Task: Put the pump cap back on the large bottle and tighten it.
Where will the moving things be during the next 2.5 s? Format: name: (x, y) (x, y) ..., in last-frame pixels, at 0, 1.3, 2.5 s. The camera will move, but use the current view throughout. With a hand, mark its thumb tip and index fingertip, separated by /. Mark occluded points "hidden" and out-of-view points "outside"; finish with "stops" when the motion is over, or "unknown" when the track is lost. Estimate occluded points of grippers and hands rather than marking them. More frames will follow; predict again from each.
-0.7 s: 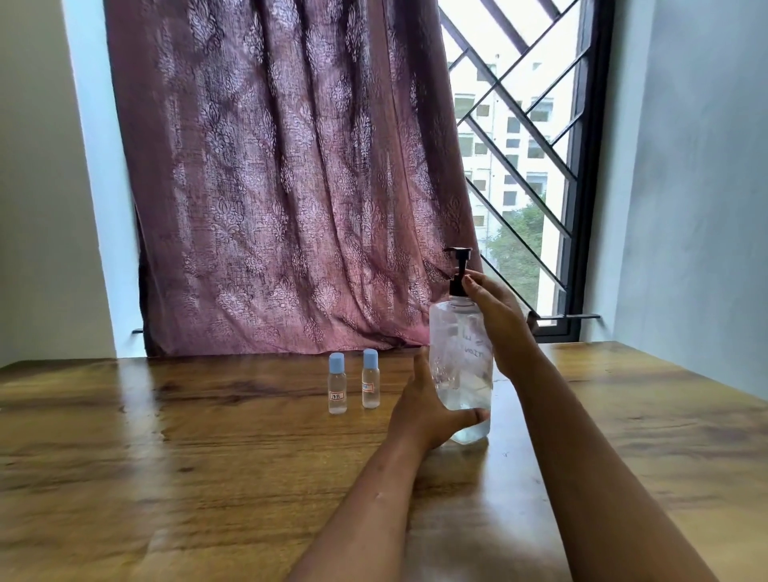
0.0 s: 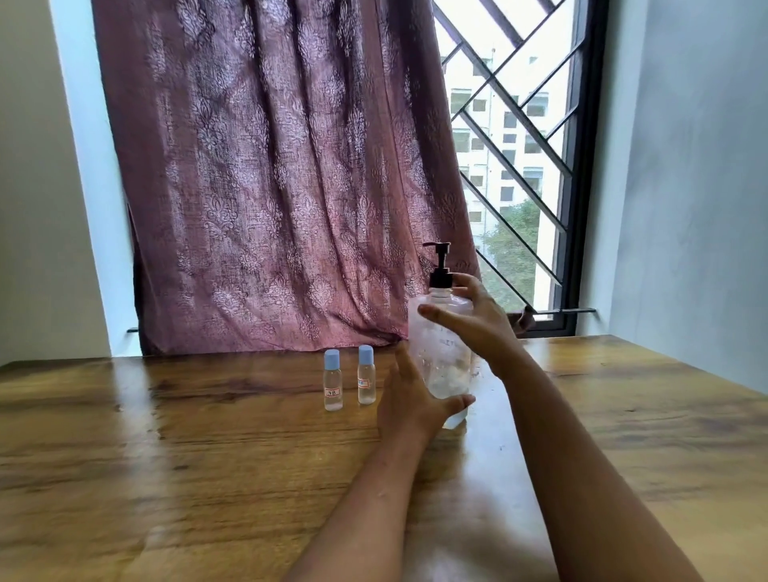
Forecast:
large clear bottle: (440, 356) (473, 364) (467, 341)
black pump cap: (440, 266) (481, 268) (470, 262)
left hand: (478, 397)/(405, 335) (486, 394)/(458, 344) (432, 385)/(431, 357)
right hand: (423, 304)/(444, 275) (465, 273)/(464, 277) (460, 335)/(484, 304)

